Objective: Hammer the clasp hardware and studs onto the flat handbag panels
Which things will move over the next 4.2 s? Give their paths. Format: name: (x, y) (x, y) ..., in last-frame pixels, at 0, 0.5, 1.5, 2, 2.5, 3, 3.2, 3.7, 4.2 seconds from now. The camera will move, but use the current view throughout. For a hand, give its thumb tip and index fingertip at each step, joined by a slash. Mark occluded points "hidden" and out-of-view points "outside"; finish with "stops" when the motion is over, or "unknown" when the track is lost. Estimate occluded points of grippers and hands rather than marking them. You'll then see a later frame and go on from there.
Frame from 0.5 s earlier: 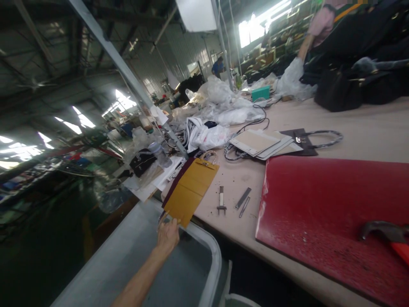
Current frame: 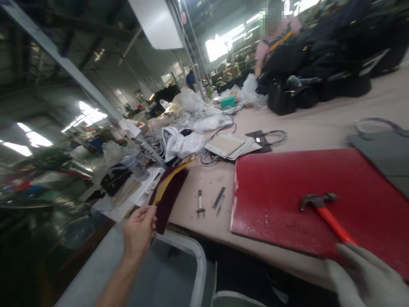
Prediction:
mustard yellow handbag panel: (167, 181) (265, 253) (265, 198) (261, 194) (264, 202) (263, 196) (265, 196) stops
left hand: (157, 206)/(152, 208) (184, 239)/(192, 243) (233, 169)/(236, 163) (257, 224)/(256, 211) (250, 221)/(253, 211) (224, 202)/(226, 201) (209, 197)/(208, 198) (212, 197)/(209, 196) (203, 206)/(198, 207)

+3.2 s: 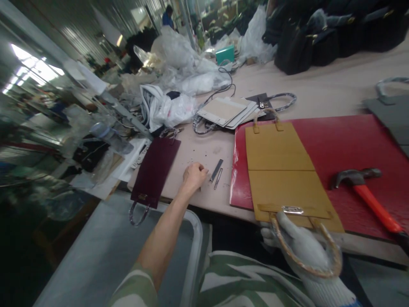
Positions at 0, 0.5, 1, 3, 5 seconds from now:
mustard yellow handbag panel: (283, 171) (283, 172) (281, 173) (276, 173) (277, 164)
two-pronged metal punch: (197, 179) (197, 178) (197, 176) (260, 182) (268, 197)
left hand: (206, 170)/(205, 172) (210, 170)/(205, 169) (199, 180)/(194, 181) (263, 196)/(261, 192) (260, 198)/(266, 193)
right hand: (273, 210)/(270, 222) (272, 211)/(269, 223) (276, 214)/(271, 226) (267, 211)/(267, 197) (394, 240)/(401, 225)

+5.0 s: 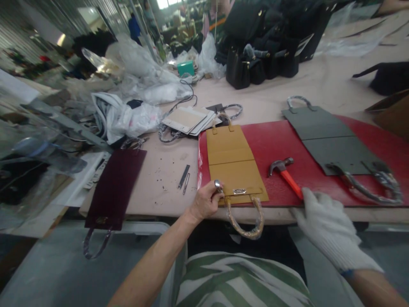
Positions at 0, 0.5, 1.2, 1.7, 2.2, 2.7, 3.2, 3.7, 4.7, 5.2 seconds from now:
red and black claw hammer: (297, 190) (332, 177) (287, 200) (310, 197) stops
two-pronged metal punch: (219, 190) (222, 187) (221, 187) (222, 188) (204, 176) (232, 178) (237, 174) (233, 173) (236, 174) (237, 175)
left hand: (220, 193)/(224, 188) (221, 193)/(224, 190) (220, 193)/(223, 191) (221, 193)/(225, 190) (214, 182)/(214, 182) (242, 183)/(241, 182) (250, 180)/(247, 180) (244, 179)/(243, 181) (247, 181)/(246, 181) (248, 183)/(247, 182)
right hand: (303, 204)/(306, 192) (303, 197)/(294, 197) (292, 215)/(297, 216) (279, 202)/(279, 204) (252, 205)/(250, 215) (255, 206)/(250, 209) (254, 199)/(250, 195) (250, 200)/(247, 200) (249, 198)/(245, 198) (248, 198)/(243, 195)

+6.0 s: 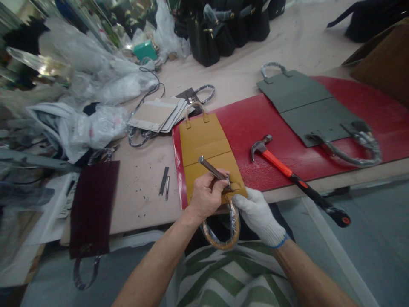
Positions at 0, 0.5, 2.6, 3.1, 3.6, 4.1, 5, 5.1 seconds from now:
red and black claw hammer: (292, 176) (292, 176) (291, 203) (283, 171) (279, 177) stops
two-pronged metal punch: (215, 171) (220, 170) (224, 196) (233, 192) (181, 168) (143, 182) (132, 187) (132, 187)
left hand: (225, 180)/(228, 177) (227, 179)/(231, 175) (234, 186)/(236, 188) (235, 185)/(236, 186) (196, 163)/(200, 166) (151, 187)/(151, 188) (195, 202)/(202, 201) (194, 203)/(203, 201)
right hand: (231, 195)/(229, 195) (230, 192)/(228, 192) (317, 220)/(314, 220) (284, 179)/(285, 173) (236, 188)/(234, 178) (235, 186)/(232, 178) (232, 197)/(231, 196) (232, 195)/(231, 196)

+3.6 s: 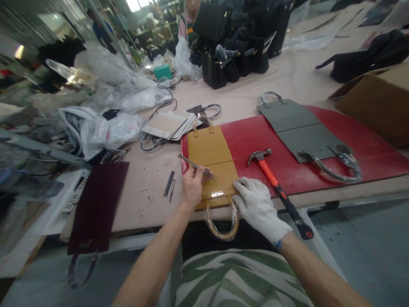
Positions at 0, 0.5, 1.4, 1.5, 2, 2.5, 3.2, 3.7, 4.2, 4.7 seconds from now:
two-pronged metal punch: (196, 166) (153, 180) (150, 180) stops
flat dark metal chisel: (169, 183) (169, 183) (169, 183) (169, 183) (169, 183) (169, 183) (170, 178) (191, 180) (205, 186) (203, 187)
left hand: (203, 168)/(205, 171) (157, 188)/(156, 189) (198, 204)/(204, 204) (198, 204)/(205, 204) (193, 205)/(203, 197) (161, 184)/(161, 182) (168, 186)/(167, 186) (196, 183)/(191, 176) (212, 191)/(208, 186) (211, 192)/(206, 187)
right hand: (236, 194)/(235, 185) (235, 192)/(233, 185) (232, 202)/(231, 201) (232, 201)/(231, 201) (224, 204)/(221, 190) (231, 196)/(223, 185) (231, 200)/(223, 185) (241, 204)/(244, 191) (236, 218)/(231, 217) (222, 209)/(218, 214)

